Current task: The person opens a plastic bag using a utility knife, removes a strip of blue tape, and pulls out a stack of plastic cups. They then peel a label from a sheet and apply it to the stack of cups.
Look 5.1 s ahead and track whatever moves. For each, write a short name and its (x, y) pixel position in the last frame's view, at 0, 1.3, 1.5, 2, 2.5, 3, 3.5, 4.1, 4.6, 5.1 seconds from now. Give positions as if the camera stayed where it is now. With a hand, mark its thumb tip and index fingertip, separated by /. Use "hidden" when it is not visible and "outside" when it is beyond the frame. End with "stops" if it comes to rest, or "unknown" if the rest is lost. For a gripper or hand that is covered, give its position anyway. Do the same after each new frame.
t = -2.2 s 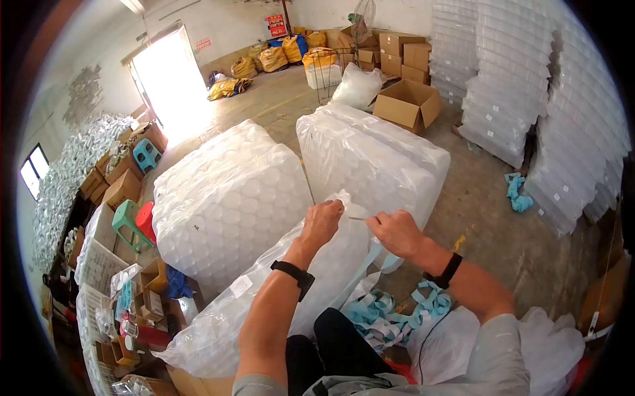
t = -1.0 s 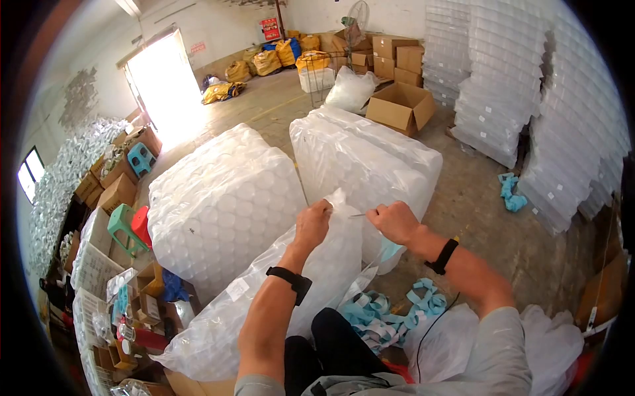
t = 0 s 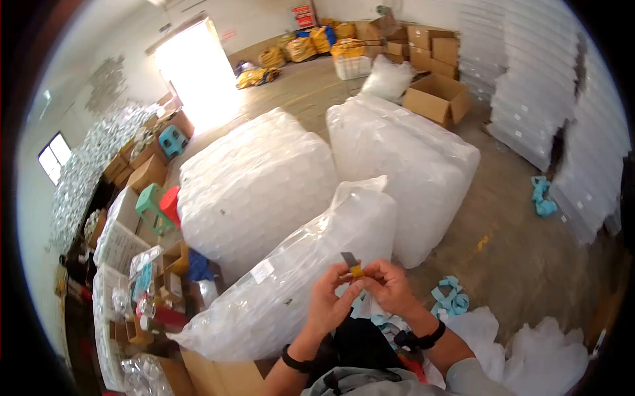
yellow utility knife: (355, 268) (174, 339) (198, 330) (199, 311) stops
plastic bag of clear cups: (288, 275) (250, 298) (244, 299) (252, 296) (245, 311) (279, 306) (269, 306) (280, 299) (286, 291) (272, 306)
blue label backing strip: (379, 309) (318, 288) (310, 289) (311, 288) (250, 347) (247, 332) (311, 339) (316, 338) (347, 324) (374, 288)
left hand: (361, 281)/(356, 263) (169, 333)/(172, 332) (200, 332)/(201, 330) (198, 318)/(192, 313) (172, 343)/(154, 329) (182, 321)/(183, 324) (173, 311)/(179, 316) (200, 317)/(201, 316) (197, 325)/(198, 317) (220, 329)/(210, 315)
right hand: (362, 278)/(363, 272) (294, 268)/(297, 263) (292, 268)/(294, 263) (294, 264)/(294, 260) (223, 339)/(216, 331) (217, 327)/(206, 315) (246, 378)/(242, 376) (253, 375)/(252, 374) (277, 355)/(270, 350) (355, 262)/(353, 246)

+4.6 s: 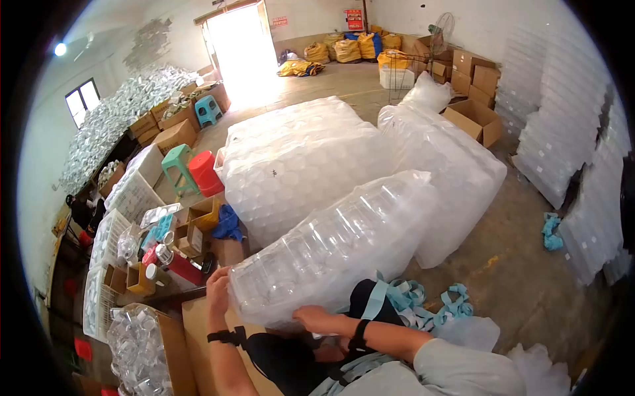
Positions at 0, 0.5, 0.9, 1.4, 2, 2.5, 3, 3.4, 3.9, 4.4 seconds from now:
plastic bag of clear cups: (332, 252) (340, 249) (346, 245) (339, 243) (348, 241) (350, 243) (350, 243) (352, 245) (352, 241) (352, 238)
blue label backing strip: (377, 297) (421, 253) (433, 213) (431, 212) (435, 199) (438, 197) (435, 197) (440, 193) (437, 188) (434, 189)
left hand: (227, 274)/(231, 266) (278, 268)/(274, 249) (404, 219)/(396, 199) (403, 213)/(402, 208) (418, 230)/(421, 227) (433, 246)/(436, 241) (333, 241)/(327, 216) (265, 266)/(249, 254) (264, 269)/(245, 257) (265, 269)/(245, 258)
right hand: (302, 320)/(294, 315) (411, 227)/(409, 215) (435, 176)/(436, 165) (417, 185)/(417, 178) (424, 172)/(422, 172) (423, 172)/(423, 172) (425, 178)/(422, 170) (431, 179)/(426, 178) (428, 180)/(425, 180) (415, 173)/(413, 169)

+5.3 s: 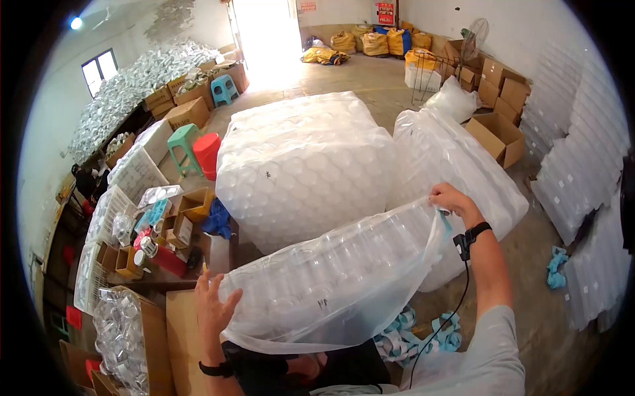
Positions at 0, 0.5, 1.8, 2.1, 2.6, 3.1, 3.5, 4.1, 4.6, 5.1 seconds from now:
plastic bag of clear cups: (332, 277) (330, 277) (333, 279) (326, 280) (326, 282) (325, 278) (324, 275) (325, 276) (323, 273) (308, 284)
blue label backing strip: (443, 218) (444, 227) (452, 243) (445, 247) (440, 258) (445, 257) (430, 265) (425, 272) (433, 260) (425, 280)
left hand: (239, 292)/(220, 276) (238, 291)/(220, 275) (237, 292)/(219, 276) (236, 294)/(217, 277) (236, 292)/(217, 277) (235, 293)/(216, 277) (235, 292)/(216, 277) (234, 294)/(216, 278) (234, 293)/(215, 276) (221, 292)/(201, 274)
right hand: (431, 197)/(432, 199) (432, 205)/(430, 204) (437, 210)/(442, 205) (433, 227)/(442, 210) (431, 236)/(443, 210) (444, 237)/(446, 216) (435, 241)/(435, 236) (444, 231)/(446, 206) (431, 230)/(435, 204) (441, 269)/(448, 234)

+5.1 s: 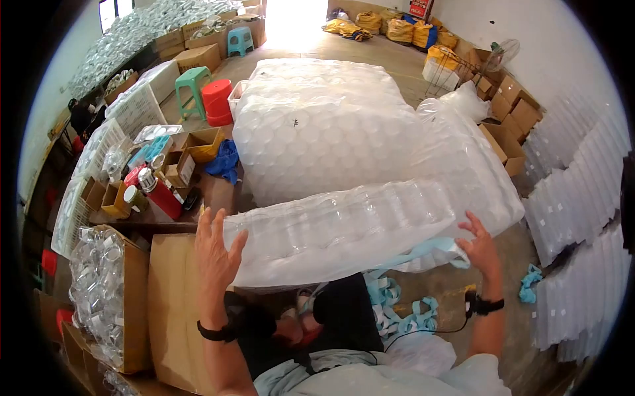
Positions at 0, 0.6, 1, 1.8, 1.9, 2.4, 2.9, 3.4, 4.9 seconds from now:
plastic bag of clear cups: (337, 234) (332, 235) (334, 236) (331, 235) (332, 233) (322, 236) stops
blue label backing strip: (442, 249) (344, 300) (357, 304) (314, 310) (314, 313) (313, 329) (326, 323) (336, 310) (306, 321)
white printed label: hidden hidden hidden hidden hidden (318, 328) (315, 325) (323, 312) (302, 320)
left hand: (242, 232)/(221, 209) (238, 239)/(218, 219) (237, 238)/(217, 217) (234, 238)/(213, 215) (230, 239)/(211, 216) (301, 327)/(298, 299) (298, 329)/(301, 306) (302, 315)/(306, 296) (291, 317)/(295, 306)
right hand: (458, 241)/(467, 212) (328, 287)/(324, 256) (283, 312)/(267, 287) (275, 292)/(262, 272) (281, 295)/(267, 272) (293, 318)/(267, 295) (316, 319)/(289, 290) (328, 301)/(311, 279) (306, 317)/(289, 293)

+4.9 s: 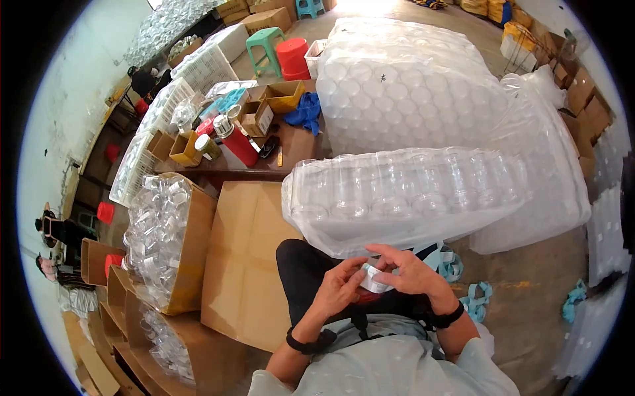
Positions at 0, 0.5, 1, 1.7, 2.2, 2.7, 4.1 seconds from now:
blue label backing strip: (378, 279) (391, 268) (400, 274) (398, 271) (388, 277) (397, 259) (405, 293)
white printed label: (371, 278) (311, 256) (268, 196) (300, 183) (301, 182) (301, 182) hidden
white printed label: hidden (398, 278) (401, 282) (396, 276) (381, 276) (384, 254) (318, 186)
left hand: (363, 272)/(368, 262) (300, 250)/(300, 231) (255, 187)/(249, 158) (340, 197)/(332, 168) (368, 267)/(367, 242) (369, 254)/(368, 234) (303, 171)/(308, 131)
right hand: (379, 274)/(368, 246) (403, 276)/(392, 244) (406, 281)/(395, 249) (400, 275)/(390, 242) (386, 274)/(374, 235) (403, 258)/(400, 223) (410, 289)/(402, 261)

